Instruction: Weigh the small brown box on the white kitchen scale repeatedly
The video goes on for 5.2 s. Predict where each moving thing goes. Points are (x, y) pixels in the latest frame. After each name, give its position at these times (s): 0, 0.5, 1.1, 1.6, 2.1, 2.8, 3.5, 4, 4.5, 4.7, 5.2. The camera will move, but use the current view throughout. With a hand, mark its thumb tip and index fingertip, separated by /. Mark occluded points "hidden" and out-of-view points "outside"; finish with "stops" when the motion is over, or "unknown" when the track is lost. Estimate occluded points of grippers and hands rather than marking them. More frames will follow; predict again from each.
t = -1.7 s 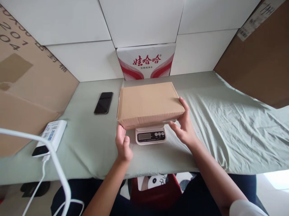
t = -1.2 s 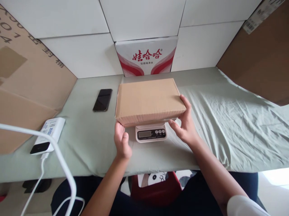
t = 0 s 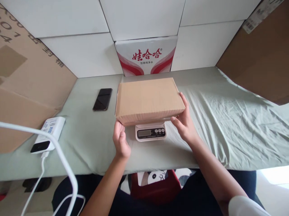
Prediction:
small brown cardboard box: (149, 101) (142, 70) (145, 83) (144, 84) (144, 84) (144, 84) (148, 83) (147, 86) (152, 98) (152, 98) (151, 101)
left hand: (123, 130)/(123, 114) (116, 93)/(121, 89) (122, 93)/(126, 91) (114, 92)/(118, 88) (117, 92)/(121, 88) (120, 93)/(122, 88) (126, 95)/(129, 88) (124, 120)/(124, 101) (121, 132)/(125, 111) (118, 134)/(124, 112) (116, 135)/(124, 113)
right hand: (170, 117)/(179, 93) (165, 82)/(173, 62) (159, 87)/(166, 75) (171, 84)/(174, 77) (168, 85)/(166, 85) (168, 84)/(166, 83) (163, 88)/(168, 76) (168, 107)/(180, 84) (175, 113)/(184, 94) (176, 114)/(184, 95) (178, 114)/(182, 96)

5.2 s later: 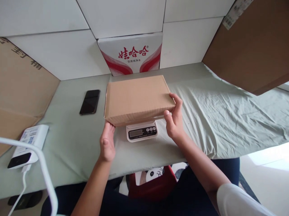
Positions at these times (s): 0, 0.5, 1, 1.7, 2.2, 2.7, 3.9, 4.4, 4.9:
small brown cardboard box: (138, 100) (138, 100) (139, 100) (139, 101) (138, 102) (138, 101) (138, 101) (138, 100) (133, 77)
left hand: (104, 139)/(112, 114) (105, 139)/(112, 114) (102, 139)/(104, 115) (104, 141)/(106, 115) (104, 139)/(108, 114) (109, 139)/(110, 115) (109, 140)/(109, 115) (106, 139)/(109, 112) unknown
right hand: (166, 111)/(169, 93) (165, 111)/(169, 92) (168, 112)/(176, 89) (176, 108)/(181, 88) (179, 103)/(179, 89) unknown

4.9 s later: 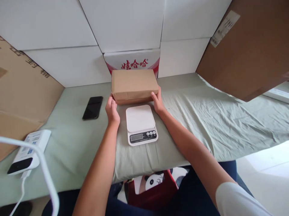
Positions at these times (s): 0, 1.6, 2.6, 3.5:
small brown cardboard box: (135, 86) (133, 88) (142, 106) (141, 108)
right hand: (153, 91)/(153, 82) (149, 96)/(151, 84) (165, 117)/(167, 99) (170, 116)/(174, 99)

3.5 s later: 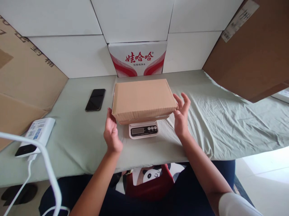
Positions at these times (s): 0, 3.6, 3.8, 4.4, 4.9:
small brown cardboard box: (144, 101) (138, 79) (137, 80) (144, 101) (144, 101)
right hand: (173, 111)/(179, 94) (156, 92)/(161, 76) (159, 100)/(166, 78) (166, 118)/(169, 97) (165, 117)/(170, 96)

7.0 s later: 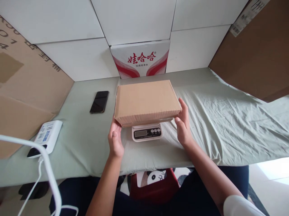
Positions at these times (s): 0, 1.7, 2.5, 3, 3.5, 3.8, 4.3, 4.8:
small brown cardboard box: (146, 103) (141, 85) (141, 85) (141, 83) (148, 101) (146, 101) stops
left hand: (115, 130)/(120, 115) (111, 94)/(116, 90) (115, 95)/(121, 91) (122, 99)/(124, 93) (122, 131)/(125, 115) (116, 132)/(121, 115) stops
right hand: (175, 118)/(178, 98) (161, 89)/(168, 77) (159, 90)/(163, 79) (156, 94)/(164, 78) (169, 116)/(180, 95) (169, 115)/(176, 97) (174, 112)/(174, 98) (175, 113)/(175, 98)

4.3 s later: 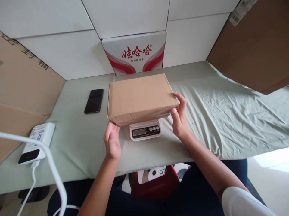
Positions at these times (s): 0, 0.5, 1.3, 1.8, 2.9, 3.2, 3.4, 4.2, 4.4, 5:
small brown cardboard box: (141, 99) (142, 99) (142, 98) (137, 77) (138, 81) (136, 78) (135, 78) (141, 98) (140, 101) (139, 102)
left hand: (112, 131)/(117, 114) (112, 131)/(117, 114) (119, 133)/(119, 114) (114, 90)/(120, 86) (115, 92)/(121, 88) (115, 94)/(120, 90) (115, 102)/(118, 93) (117, 130)/(118, 111) stops
right hand: (173, 109)/(173, 94) (174, 109)/(174, 94) (172, 113)/(176, 92) (157, 83)/(164, 66) (154, 86)/(157, 74) (152, 90)/(157, 73) (153, 95)/(160, 75) (162, 117)/(177, 91) (162, 115)/(174, 92) (162, 116)/(172, 94)

